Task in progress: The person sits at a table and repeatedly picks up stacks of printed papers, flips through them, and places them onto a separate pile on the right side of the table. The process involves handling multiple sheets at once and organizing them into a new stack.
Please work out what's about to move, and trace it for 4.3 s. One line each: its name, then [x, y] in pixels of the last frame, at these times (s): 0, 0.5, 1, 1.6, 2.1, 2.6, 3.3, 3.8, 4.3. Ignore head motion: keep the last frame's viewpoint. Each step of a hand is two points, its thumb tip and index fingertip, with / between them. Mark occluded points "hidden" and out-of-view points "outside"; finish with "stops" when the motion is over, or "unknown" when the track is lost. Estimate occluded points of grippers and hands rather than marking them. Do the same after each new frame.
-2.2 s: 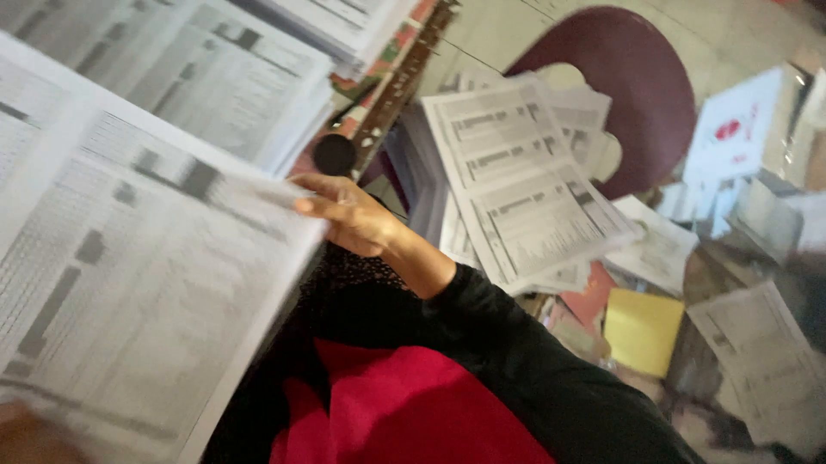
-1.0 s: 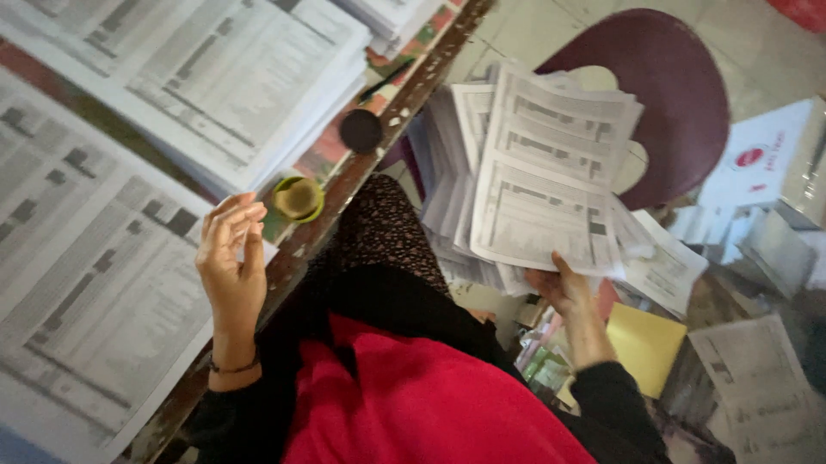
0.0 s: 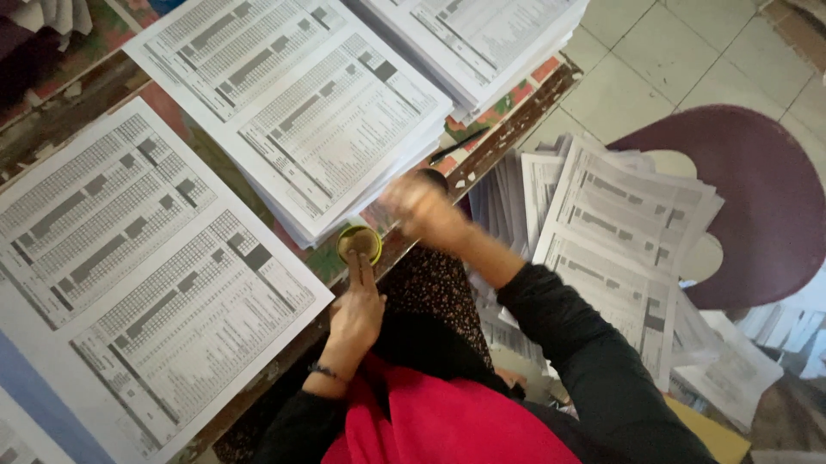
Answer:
set of printed sheets: [484, 26] outside [357, 50] [278, 173] outside outside outside outside [160, 444]
left hand: [383, 295]/[364, 255] [350, 252]/[322, 194] [332, 226]/[332, 218] [286, 291]/[233, 260] [180, 450]/[184, 440] outside [273, 408]/[240, 389] outside [181, 450]/[204, 450]
right hand: [400, 205]/[385, 196] [506, 83]/[503, 83] [394, 156]/[377, 143] [368, 170]/[361, 167] [200, 337]/[187, 324] [208, 302]/[211, 299] [45, 258]/[80, 251] outside [331, 307]/[347, 289]

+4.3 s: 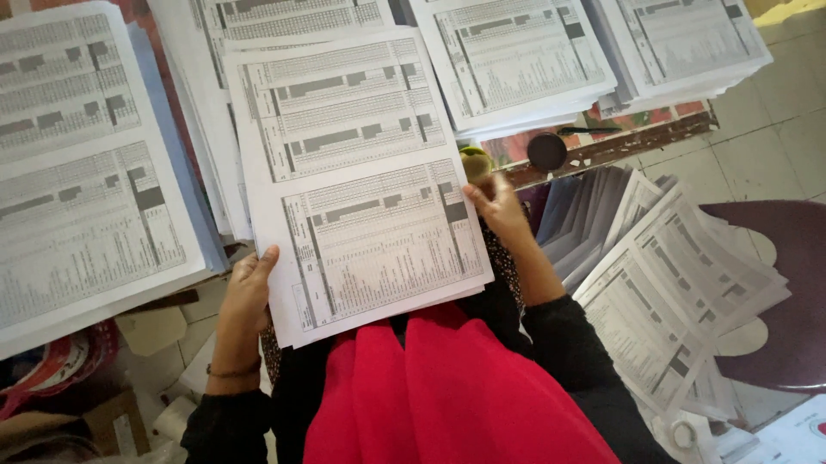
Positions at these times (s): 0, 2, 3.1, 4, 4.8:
set of printed sheets: [359, 180] [570, 125] [670, 282] [697, 266] [697, 272]
right hand: [455, 190]/[469, 186] [585, 246]/[571, 226] [663, 377]/[664, 381] [608, 357]/[601, 350] [527, 242]/[531, 218]

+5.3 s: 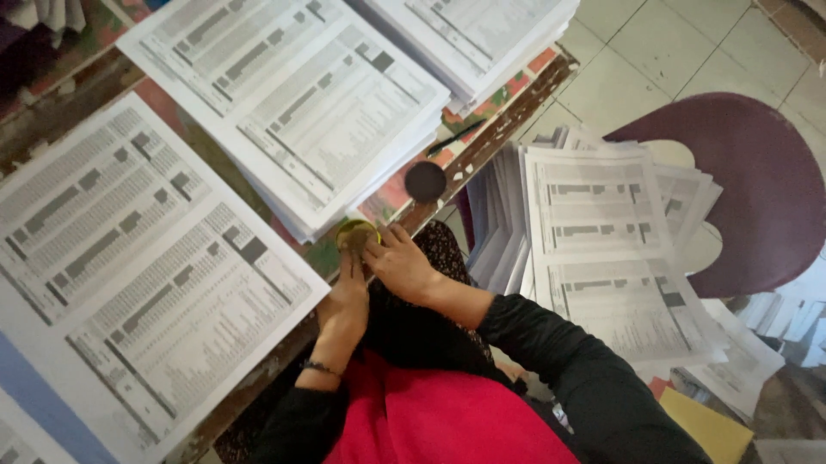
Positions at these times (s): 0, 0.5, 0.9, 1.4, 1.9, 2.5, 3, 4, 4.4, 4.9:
set of printed sheets: [471, 26] [471, 26] [427, 6] [170, 236] outside outside outside outside outside outside
left hand: [354, 291]/[356, 260] [383, 267]/[368, 228] [343, 236]/[325, 199] [294, 315]/[232, 275] [186, 439]/[187, 440] outside [216, 419]/[184, 387] outside outside outside
right hand: [372, 256]/[366, 248] [507, 93]/[476, 52] [448, 57]/[445, 38] [335, 152]/[317, 127] [205, 421]/[184, 405] [214, 222]/[226, 215] unknown

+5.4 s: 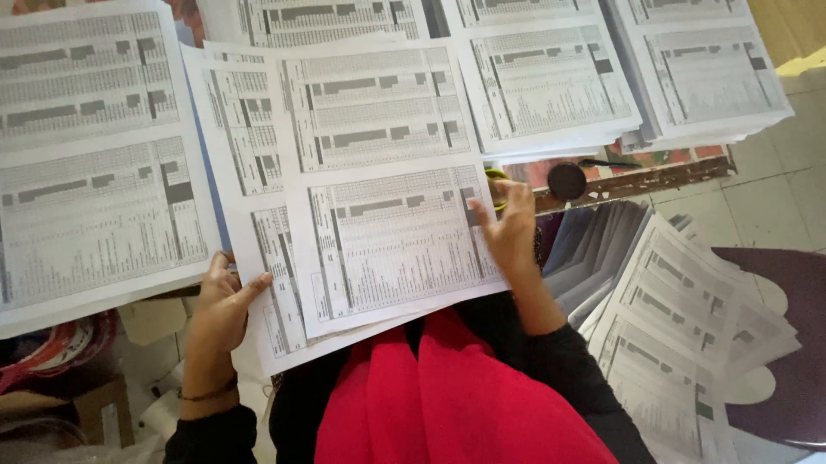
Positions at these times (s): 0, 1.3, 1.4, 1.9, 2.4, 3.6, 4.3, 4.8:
set of printed sheets: [355, 187] [412, 42] [411, 55] [447, 76] [595, 157] [688, 330] [707, 323] [707, 323]
left hand: [275, 269]/[257, 253] [284, 81]/[227, 70] [295, 78]/[280, 56] [245, 138]/[233, 149] [449, 140]/[449, 131] [455, 182]/[462, 175] [473, 235]/[486, 203] [534, 236]/[534, 190]
right hand: [462, 204]/[486, 187] [514, 110]/[528, 85] [510, 108]/[516, 89] [473, 182]/[469, 171] [586, 277]/[565, 252] [608, 386]/[597, 388] [501, 222]/[498, 203] [670, 147]/[684, 97]

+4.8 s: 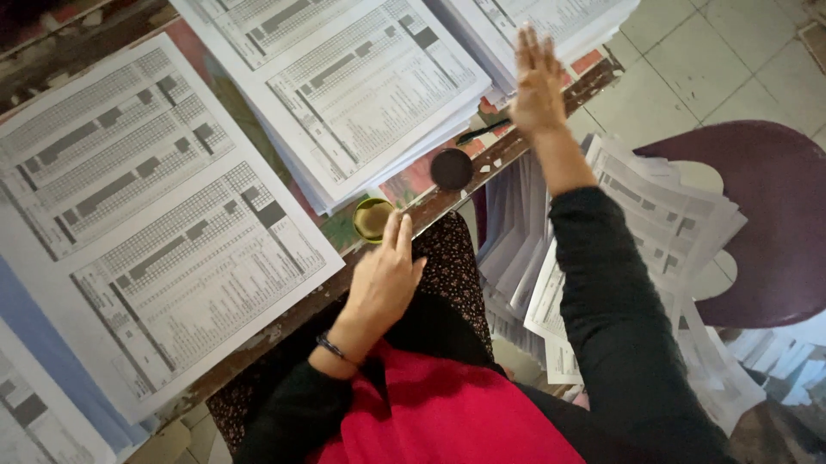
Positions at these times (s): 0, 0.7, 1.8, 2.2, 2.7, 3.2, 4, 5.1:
set of printed sheets: [549, 13] [426, 56] [145, 303] [88, 336] [125, 234] [78, 372] [175, 323] [20, 302]
left hand: [423, 260]/[402, 213] [343, 205]/[341, 206] [126, 425]/[75, 424] outside [207, 398]/[182, 354] outside/[100, 457] [189, 399]/[202, 402] outside
right hand: [528, 93]/[515, 37] [411, 126]/[397, 108] [213, 352]/[211, 347] [198, 273]/[215, 293] [207, 107]/[215, 110] [203, 430]/[208, 422] [324, 291]/[330, 278] [248, 221]/[242, 211]

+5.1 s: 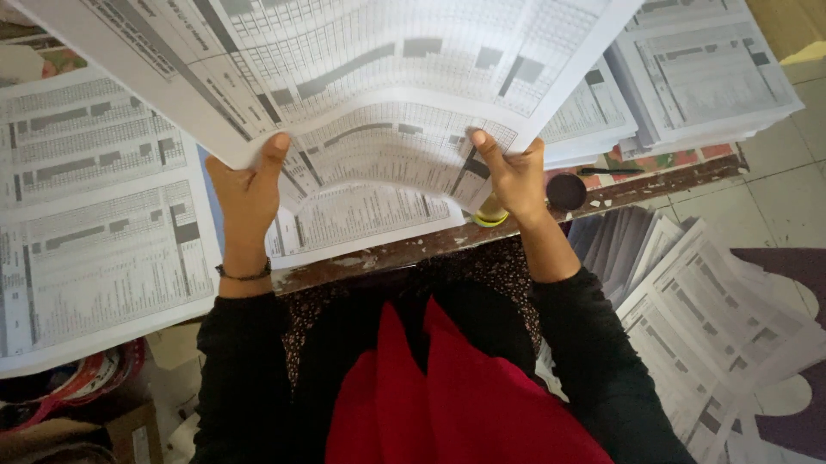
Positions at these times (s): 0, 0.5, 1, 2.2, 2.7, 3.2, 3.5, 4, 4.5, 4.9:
set of printed sheets: [381, 90] [366, 94] [521, 146] [780, 312] stops
set of printed sheets: hidden hidden hidden hidden [794, 53] [794, 53] [781, 27] outside [515, 32] [313, 151]
left hand: [283, 122]/[267, 104] [283, 163]/[274, 167] [368, 179]/[341, 171] [454, 211]/[462, 210] [491, 247]/[496, 213] [495, 255]/[494, 216] [525, 193]/[524, 145] [493, 167]/[495, 168] [338, 276]/[331, 236] [330, 245]/[332, 244]
right hand: [471, 128]/[469, 119] [466, 184]/[463, 173] [576, 264]/[553, 237] [731, 403]/[780, 437] [509, 227]/[501, 210] [664, 145]/[672, 103] [699, 139]/[688, 143] [536, 154]/[555, 125] [554, 82]/[559, 48] [357, 250]/[351, 230]

